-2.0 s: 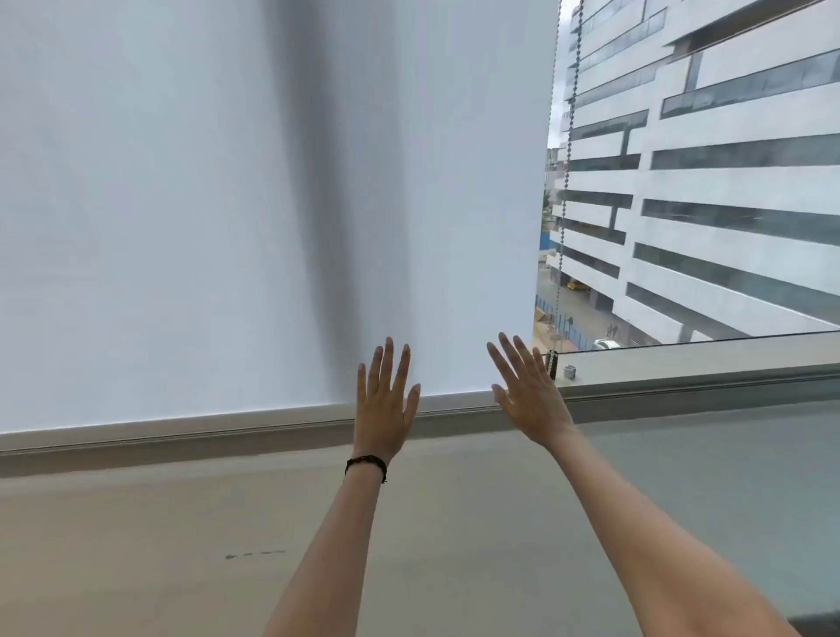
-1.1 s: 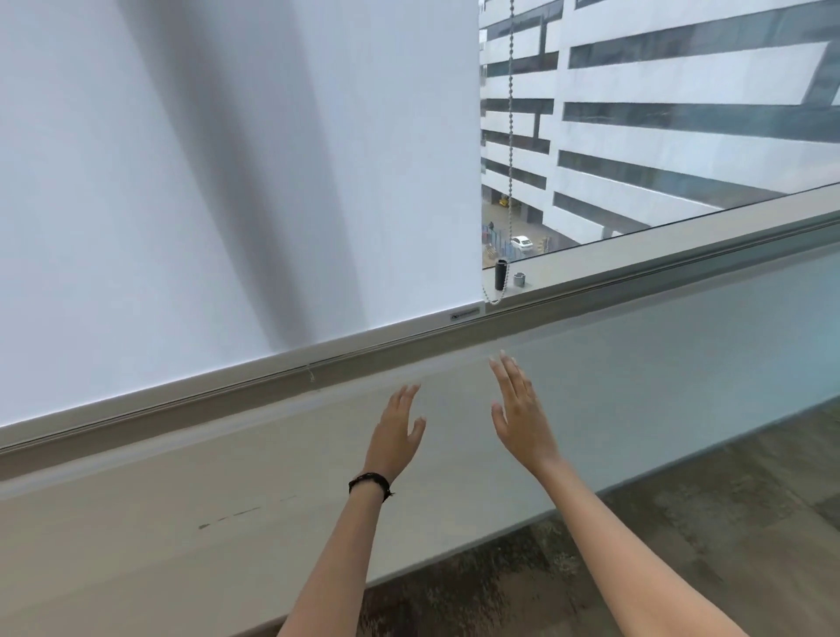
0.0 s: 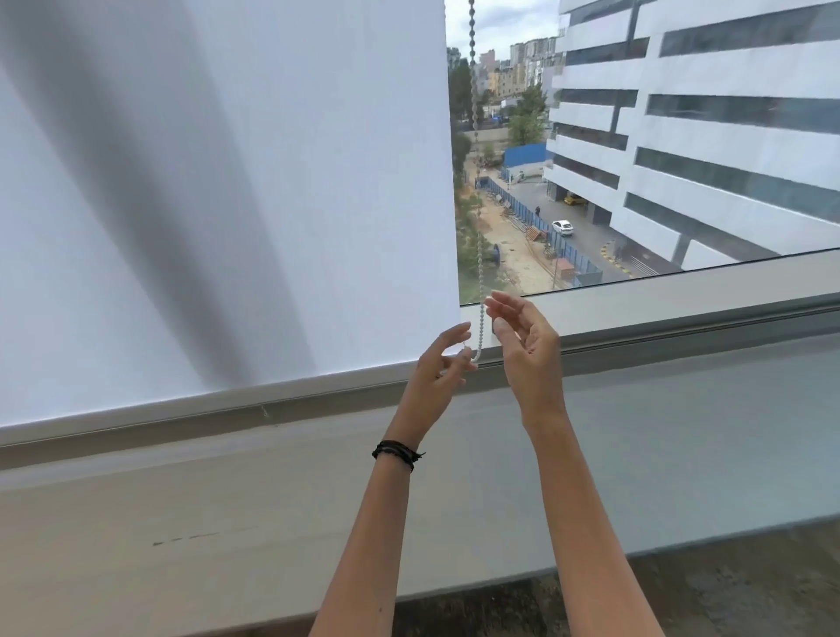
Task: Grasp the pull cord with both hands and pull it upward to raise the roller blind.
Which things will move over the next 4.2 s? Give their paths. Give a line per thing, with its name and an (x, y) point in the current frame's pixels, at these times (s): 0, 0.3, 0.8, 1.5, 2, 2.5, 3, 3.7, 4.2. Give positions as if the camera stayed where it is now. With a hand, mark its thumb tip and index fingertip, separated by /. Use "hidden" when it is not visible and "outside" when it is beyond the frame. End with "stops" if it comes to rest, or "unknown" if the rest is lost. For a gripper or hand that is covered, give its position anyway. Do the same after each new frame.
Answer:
white beaded pull cord: (478, 184) (482, 172) (506, 179) (483, 190) (486, 197) (495, 191) (484, 199) (466, 185) (469, 175)
left hand: (468, 348)/(473, 325) (477, 340)/(488, 334) (502, 349)/(519, 350) (485, 357)/(493, 375) (479, 370)/(484, 386) (470, 372)/(475, 378) (474, 379)/(483, 389) (415, 262)/(440, 243) (449, 122)/(474, 137)
right hand: (497, 319)/(490, 293) (499, 302)/(489, 276) (512, 290)/(491, 284) (478, 241)/(458, 241) (486, 260)/(469, 272) (495, 270)/(477, 289) (484, 272)/(469, 290) (469, 285)/(456, 304) (465, 284)/(450, 302)

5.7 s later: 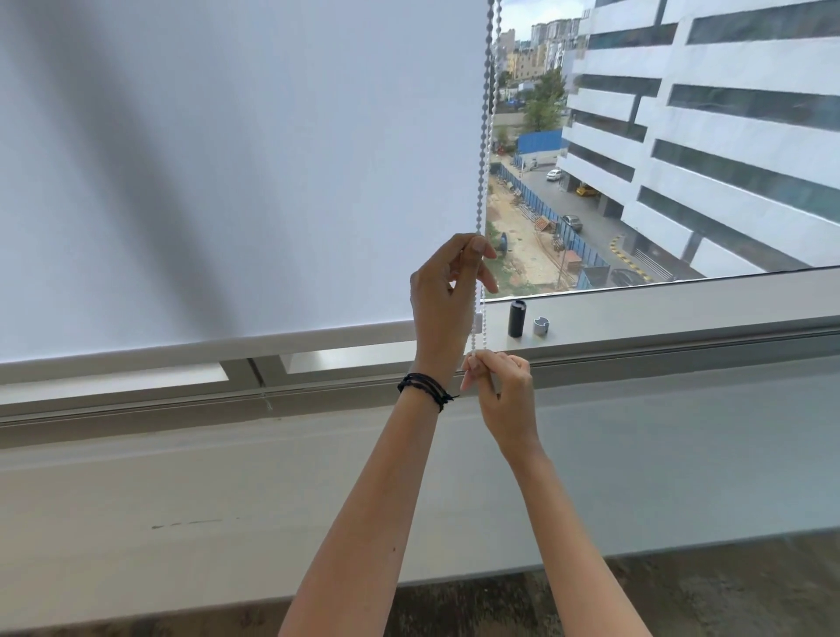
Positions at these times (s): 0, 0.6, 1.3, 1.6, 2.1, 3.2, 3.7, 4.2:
white beaded pull cord: (483, 190) (506, 191) (505, 160) (500, 151) (534, 192) (523, 147) (530, 167) (542, 99)
white roller blind: (243, 180) (236, 174) (203, 148) (203, 148) (203, 148) (219, 137) (219, 125) (189, 60)
left hand: (469, 243)/(492, 260) (491, 274)/(509, 294) (485, 265)/(502, 283) (482, 265)/(500, 282) (509, 271)/(524, 289) (503, 340)/(512, 363) (504, 352)/(515, 366) (487, 240)/(517, 241)
right hand: (479, 364)/(468, 372) (491, 371)/(476, 375) (551, 111)/(529, 87) (521, 4)/outside outside/(524, 9) (521, 166)/(496, 171) (530, 200)/(506, 208) (534, 199)/(511, 208)

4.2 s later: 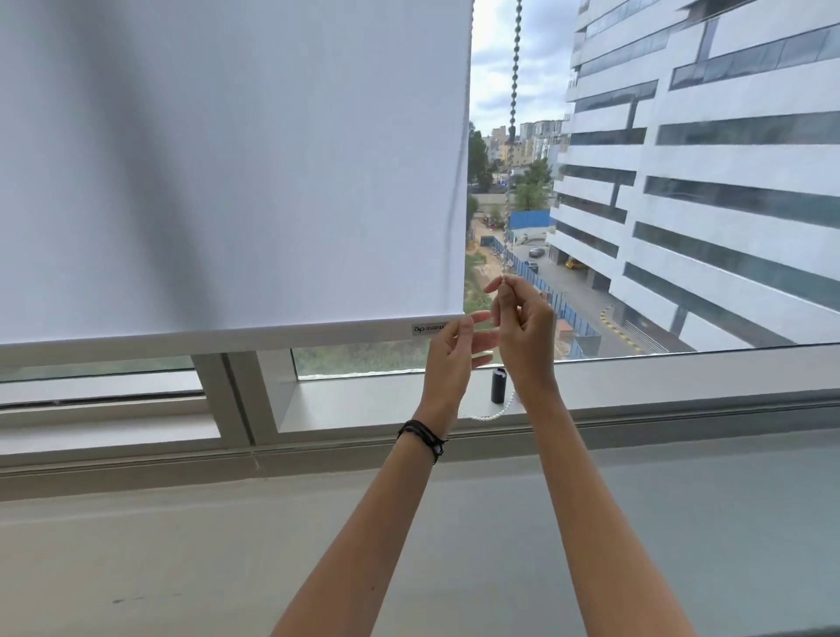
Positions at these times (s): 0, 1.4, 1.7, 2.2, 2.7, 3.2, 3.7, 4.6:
white beaded pull cord: (508, 210) (503, 184) (501, 184) (494, 206) (483, 232) (474, 238) (474, 204) (468, 183)
white roller blind: (234, 175) (222, 156) (221, 152) (222, 151) (213, 138) (161, 114) (161, 114) (131, 53)
left hand: (466, 316)/(493, 317) (491, 178)/(517, 198) (489, 189)/(511, 210) (481, 253)/(499, 274) (466, 337)/(480, 356) (457, 363)/(466, 384) (454, 359)/(464, 387) (453, 402)/(461, 420)
right hand: (505, 284)/(486, 291) (492, 302)/(476, 317) (493, 308)/(479, 325) (485, 352)/(471, 367) (472, 421)/(462, 436) (484, 419)/(464, 411) (496, 162)/(470, 151) (465, 214)/(443, 234)

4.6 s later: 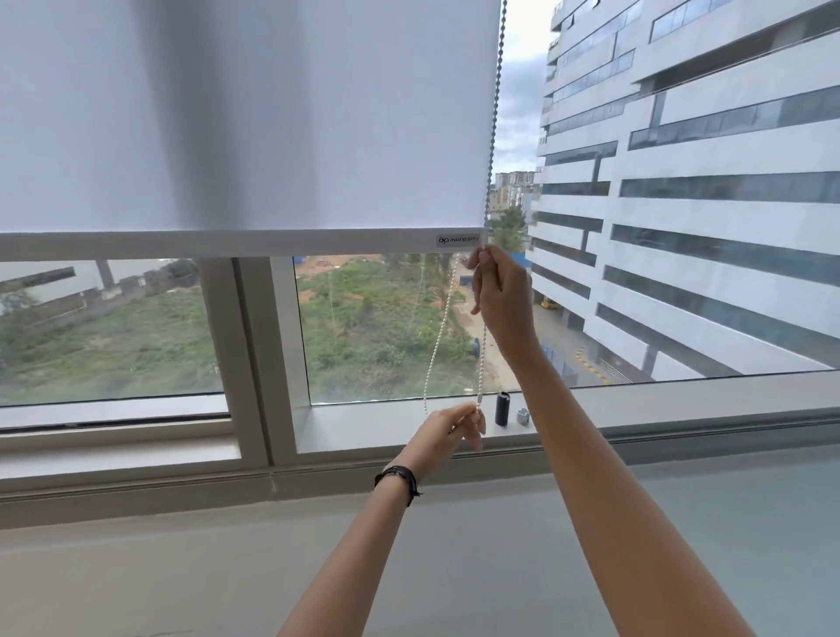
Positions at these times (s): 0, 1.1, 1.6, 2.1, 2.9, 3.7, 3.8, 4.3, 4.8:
white beaded pull cord: (488, 230) (507, 169) (512, 182) (501, 193) (486, 215) (484, 210) (482, 199) (503, 197) (516, 194)
white roller blind: (247, 127) (239, 49) (242, 38) (266, 36) (274, 17) outside stops
left hand: (470, 418)/(478, 433) (511, 136)/(517, 141) (517, 150)/(527, 157) (497, 227)/(511, 225) (480, 338)/(492, 340) (471, 341)/(480, 345) (469, 340)/(480, 345) (477, 338)/(488, 345) (487, 350)/(492, 359)
right hand: (488, 255)/(471, 270) (498, 256)/(482, 273) (502, 269)/(487, 287) (494, 327)/(483, 344) (479, 420)/(473, 428) (494, 300)/(477, 293) (490, 259)/(472, 250) (513, 125)/(490, 126) (522, 133)/(507, 149)

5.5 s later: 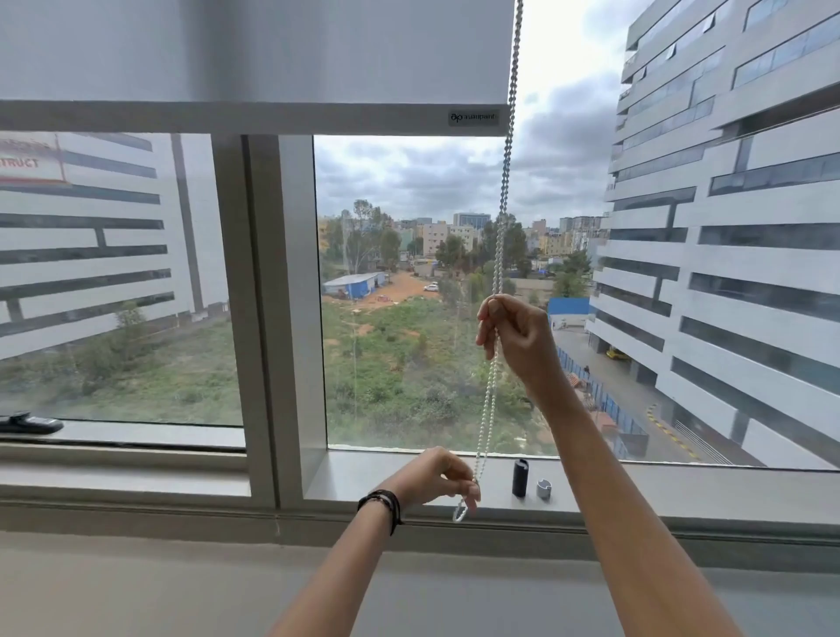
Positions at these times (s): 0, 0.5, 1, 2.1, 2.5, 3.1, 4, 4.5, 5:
white beaded pull cord: (499, 263) (505, 261) (557, 271) (496, 269) (489, 279) (489, 302) (484, 291) (478, 295) (471, 292)
white roller blind: (255, 67) (259, 50) (258, 55) (271, 52) hidden hidden hidden hidden hidden
left hand: (478, 489)/(477, 500) (473, 512)/(475, 506) (498, 316)/(510, 312) (488, 303)/(504, 305) (473, 368)/(487, 370) (465, 448)/(482, 449) (468, 447)/(484, 454) (465, 466)/(482, 475) (445, 492)/(463, 504)
right hand: (492, 304)/(479, 316) (496, 365)/(484, 379) (546, 359)/(528, 368) (481, 399)/(467, 408) (469, 451)/(458, 460) (461, 516)/(455, 530) (481, 283)/(458, 277) (477, 318)/(457, 320) (465, 369)/(447, 373)

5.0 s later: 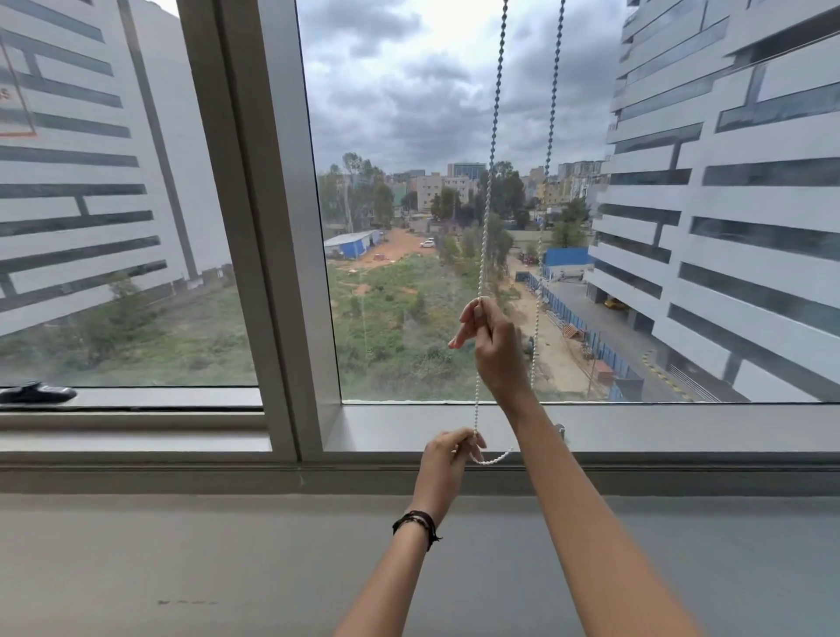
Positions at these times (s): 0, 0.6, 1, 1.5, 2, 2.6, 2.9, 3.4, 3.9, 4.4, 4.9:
white beaded pull cord: (486, 236) (498, 241) (513, 179) (506, 126) (591, 104) (571, 82) (547, 100) (515, 140) (503, 178) (497, 215) (496, 228)
left hand: (464, 439)/(483, 449) (472, 475)/(487, 477) (445, 386)/(463, 364) (480, 265)/(486, 251) (550, 130)/(562, 124) (579, 45)/(607, 72) (549, 97)/(569, 126) (502, 221)/(520, 241) (491, 296)/(504, 316) (481, 377)/(489, 397) (478, 387)/(483, 409)
right hand: (482, 317)/(464, 322) (494, 365)/(477, 369) (500, 358)/(487, 366) (490, 329)/(475, 333) (544, 205)/(523, 215) (524, 222)/(510, 247) (511, 243)/(502, 276) (481, 322)/(477, 349) (485, 390)/(478, 406) (469, 444)/(476, 472) (507, 411)/(487, 377)

